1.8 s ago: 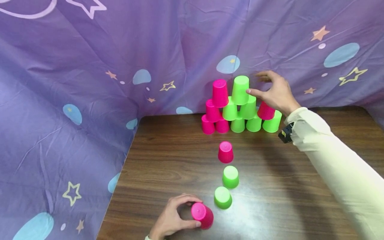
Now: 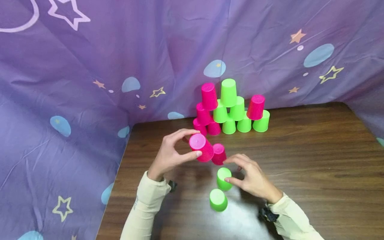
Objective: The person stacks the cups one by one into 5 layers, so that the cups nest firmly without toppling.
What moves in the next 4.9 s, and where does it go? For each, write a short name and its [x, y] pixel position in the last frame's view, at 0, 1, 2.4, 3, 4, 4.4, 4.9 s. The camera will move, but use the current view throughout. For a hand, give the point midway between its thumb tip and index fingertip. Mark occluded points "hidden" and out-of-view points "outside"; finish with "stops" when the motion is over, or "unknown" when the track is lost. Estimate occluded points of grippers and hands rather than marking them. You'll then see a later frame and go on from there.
pink plastic cup: [201, 147] [207, 113] [244, 98] [250, 93] stops
green plastic cup: [224, 179] [224, 179] [234, 176] [233, 182] [233, 188] stops
left hand: [205, 143] [211, 107] [250, 92] [257, 87] stops
right hand: [229, 170] [226, 175] [236, 173] [234, 179] [233, 186] stops

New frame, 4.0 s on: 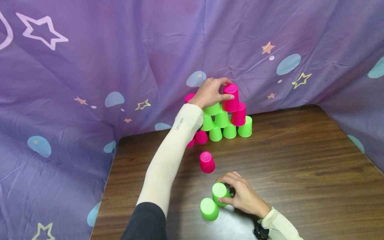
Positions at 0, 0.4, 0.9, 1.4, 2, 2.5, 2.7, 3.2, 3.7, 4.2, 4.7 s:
green plastic cup: [221, 194] [221, 194] [221, 195] [220, 195] [219, 192] [219, 181] [219, 175] [220, 159] [221, 140] [220, 119] [218, 98]
left hand: [237, 92] [237, 92] [236, 92] [236, 91] [225, 94] [205, 132] [203, 149] [204, 182] [207, 201] [210, 205] [211, 205]
right hand: [221, 192] [221, 192] [221, 192] [221, 192] [220, 188] [222, 177] [222, 170] [223, 153] [224, 136] [222, 114] [220, 95]

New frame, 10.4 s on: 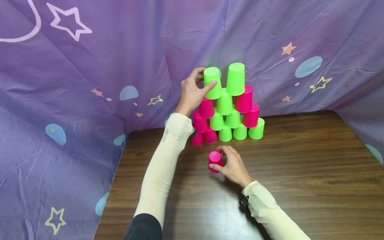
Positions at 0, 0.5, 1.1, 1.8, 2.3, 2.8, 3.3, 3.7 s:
pink plastic cup: [215, 162] [215, 162] [216, 162] [218, 161] [220, 154] [220, 144] [222, 125] [220, 101]
left hand: [216, 77] [215, 77] [204, 90] [196, 138] [199, 154] [200, 162] stops
right hand: [218, 156] [217, 156] [218, 157] [220, 155] [221, 150] [222, 140] [224, 122] [223, 100]

